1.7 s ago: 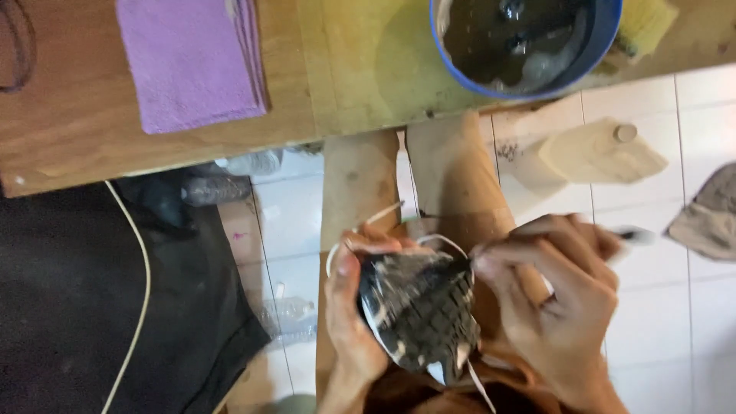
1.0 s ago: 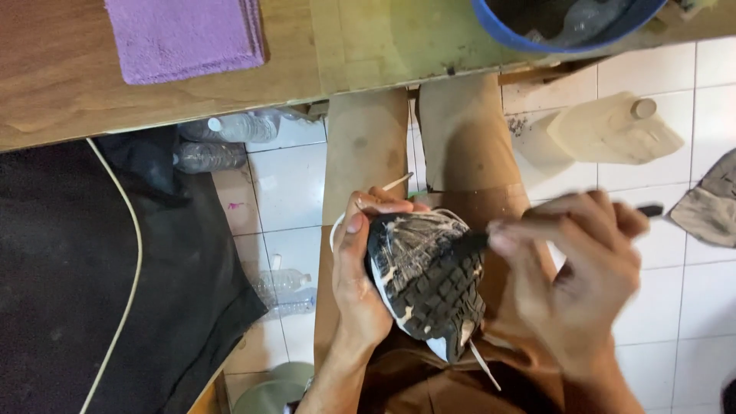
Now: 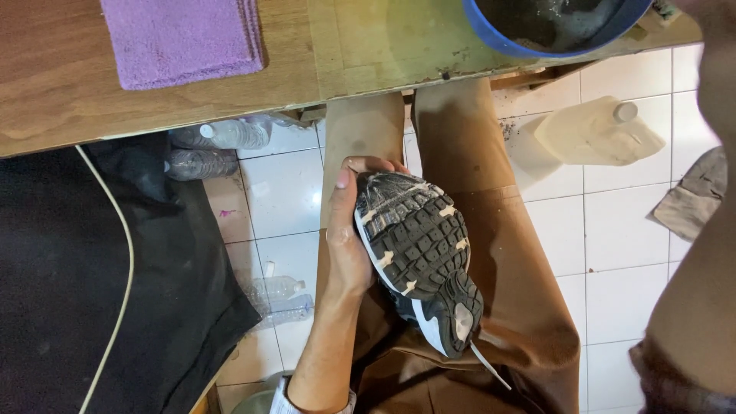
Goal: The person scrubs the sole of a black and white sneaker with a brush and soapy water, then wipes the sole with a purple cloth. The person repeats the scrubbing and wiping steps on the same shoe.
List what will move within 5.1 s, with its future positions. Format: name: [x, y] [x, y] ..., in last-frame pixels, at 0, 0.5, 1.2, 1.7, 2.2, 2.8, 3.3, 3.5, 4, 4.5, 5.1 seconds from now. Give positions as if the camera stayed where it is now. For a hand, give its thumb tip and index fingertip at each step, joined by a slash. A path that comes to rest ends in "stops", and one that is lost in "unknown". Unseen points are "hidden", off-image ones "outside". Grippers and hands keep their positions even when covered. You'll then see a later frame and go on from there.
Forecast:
black and white sneaker: [419, 255] [427, 256] [428, 261] [432, 263] [414, 240] [409, 239] [413, 256] [425, 264] [406, 255] [417, 256] [412, 254]
black scrubbing brush: [511, 205] [497, 194] [519, 202] [504, 205] [471, 249] [466, 250] [493, 235] [522, 217] [474, 239] [485, 232] [482, 223]
left hand: [338, 171]/[386, 170] [363, 182]/[390, 181] [367, 192]/[394, 192] [370, 194]/[393, 195] [364, 196]/[391, 194] [357, 194]/[379, 195] [356, 202]/[376, 203] [358, 203]/[383, 199] [357, 203]/[379, 198] [359, 203]/[378, 202] [355, 197]/[374, 202]

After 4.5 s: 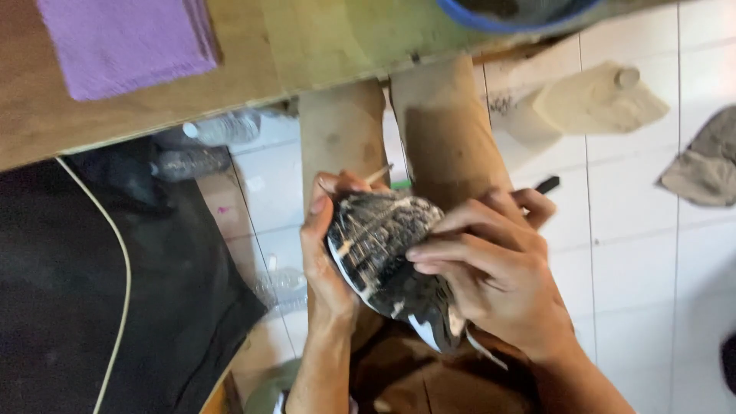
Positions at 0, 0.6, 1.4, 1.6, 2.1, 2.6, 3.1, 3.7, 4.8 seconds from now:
black and white sneaker: [393, 262] [388, 259] [394, 272] [406, 276] [400, 278] [391, 261] [388, 248] [389, 245] [388, 227]
black scrubbing brush: [466, 230] [461, 223] [484, 215] [515, 216] [452, 242] [475, 209] [640, 84] hidden [442, 215]
left hand: [327, 211]/[351, 207] [323, 204]/[347, 206] [319, 197]/[345, 198] [339, 185]/[365, 184] [347, 167]/[380, 167] [334, 160]/[364, 161] [330, 146]/[369, 152] [330, 158]/[375, 142] [333, 160]/[374, 145]
right hand: [447, 230]/[434, 249] [424, 236]/[417, 248] [437, 217]/[434, 226] [458, 218]/[457, 228] [403, 244]/[404, 250] [422, 208]/[420, 215] [607, 84]/[601, 96] unknown

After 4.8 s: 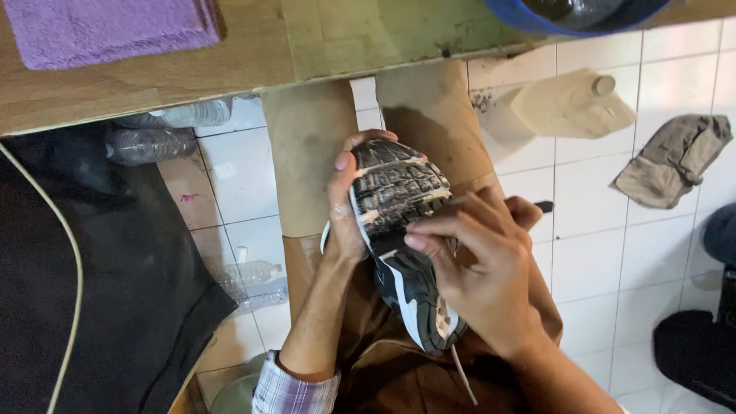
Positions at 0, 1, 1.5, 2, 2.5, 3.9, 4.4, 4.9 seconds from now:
black and white sneaker: [403, 236] [409, 250] [405, 247] [408, 252] [402, 252] [401, 249] [430, 265] [427, 251]
black scrubbing brush: [460, 224] [506, 216] [477, 237] [516, 216] [471, 230] [476, 246] [479, 139] [468, 113]
left hand: [348, 163]/[387, 147] [338, 176]/[377, 160] [341, 180]/[375, 160] [335, 186]/[372, 163] [330, 190]/[367, 167] [332, 184]/[370, 161] [388, 143]/[429, 149] [384, 147]/[406, 154]
right hand: [420, 227]/[425, 230] [460, 214]/[464, 220] [435, 240]/[432, 249] [468, 214]/[465, 222] [441, 229]/[442, 233] [440, 240]/[436, 252] [416, 204]/[422, 226] [481, 203]/[467, 214]

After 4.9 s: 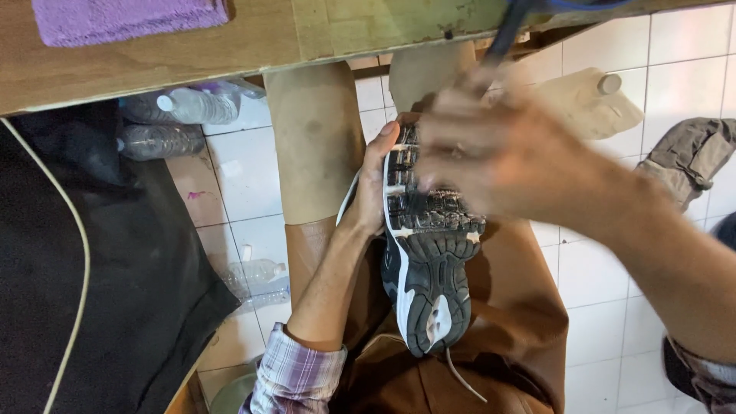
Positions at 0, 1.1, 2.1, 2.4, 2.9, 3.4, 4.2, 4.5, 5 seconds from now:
black and white sneaker: [431, 236] [423, 244] [416, 230] [402, 237] [401, 238] [395, 239] [397, 241] [398, 240] [395, 233]
black scrubbing brush: [474, 94] [455, 143] [544, 213] [498, 217] [629, 106] [568, 155] [489, 219] [484, 217] [470, 231]
left hand: [390, 130]/[412, 139] [394, 127]/[433, 131] [358, 147]/[402, 138] [323, 174]/[364, 154] [310, 179]/[355, 160] [304, 172]/[352, 150] [313, 183]/[351, 162] stops
right hand: [486, 185]/[472, 196] [463, 189]/[448, 198] [470, 221]/[480, 231] [464, 223]/[459, 227] [603, 111]/[599, 120] unknown

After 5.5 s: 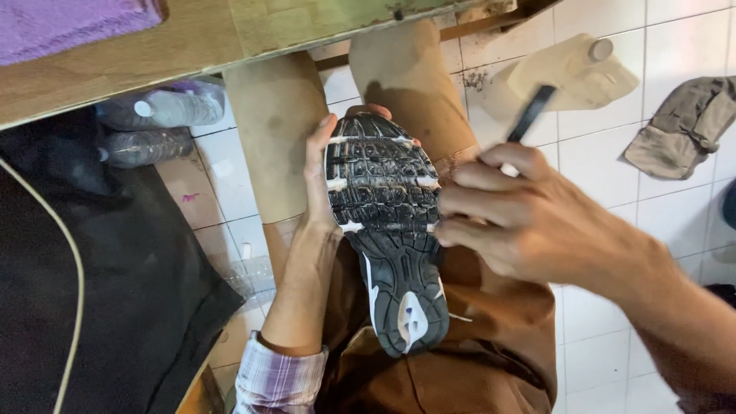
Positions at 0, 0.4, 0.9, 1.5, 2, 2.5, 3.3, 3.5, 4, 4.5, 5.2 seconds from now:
black and white sneaker: [389, 224] [394, 226] [390, 226] [394, 231] [392, 225] [387, 222] [384, 240] [388, 244] [368, 245] [373, 249] [364, 223]
black scrubbing brush: [497, 161] [524, 114] [495, 140] [491, 115] [516, 108] [465, 224] [512, 221] [494, 219] [494, 218] [471, 225] [422, 256]
left hand: [333, 118]/[385, 120] [344, 118]/[394, 122] [344, 120]/[395, 124] [345, 120]/[396, 124] [343, 117]/[394, 122] [319, 132]/[370, 125] [295, 162]/[344, 138] [293, 171]/[341, 143] [259, 190]/[315, 152] [283, 198]/[324, 164] [290, 191]/[327, 161]
right hand: [451, 210]/[451, 229] [461, 172]/[460, 198] [454, 195]/[458, 215] [447, 185]/[442, 209] [465, 192]/[457, 208] [436, 223]/[440, 226] [470, 215]/[473, 220] [457, 217]/[461, 219] [451, 209]/[456, 217] [423, 227]/[426, 237] [396, 257]/[388, 281]

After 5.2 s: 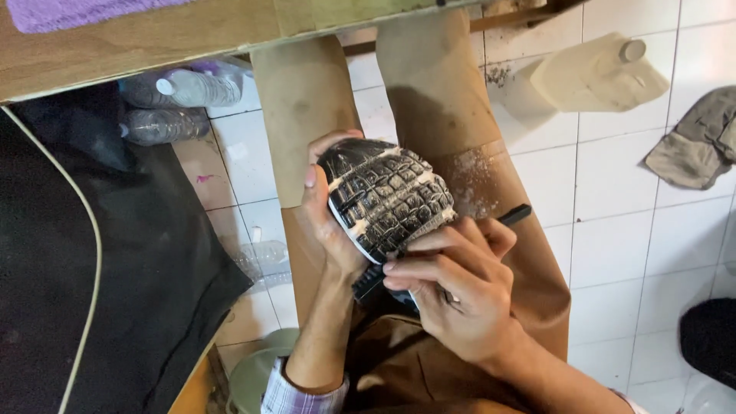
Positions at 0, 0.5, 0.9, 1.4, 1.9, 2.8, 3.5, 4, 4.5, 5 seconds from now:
black and white sneaker: [386, 213] [395, 228] [386, 222] [390, 241] [393, 244] [364, 249] [325, 220] [413, 212] [398, 237] [404, 259]
black scrubbing brush: [443, 250] [486, 225] [457, 232] [490, 228] [487, 213] outside outside outside [413, 205] [378, 170]
left hand: [316, 176]/[353, 148] [307, 173]/[345, 137] [304, 172]/[344, 139] [300, 189]/[344, 157] [298, 196]/[344, 161] [251, 190]/[321, 159] [208, 158]/[284, 117] [360, 85]/[409, 96] [383, 96]/[392, 153] [368, 103]/[391, 152]
right hand: [417, 249]/[408, 273] [443, 225]/[440, 237] [419, 234]/[426, 239] [442, 232]/[445, 241] [442, 218]/[451, 228] outside outside [551, 53]/[536, 30] [418, 247]/[409, 243] [428, 236]/[399, 240]

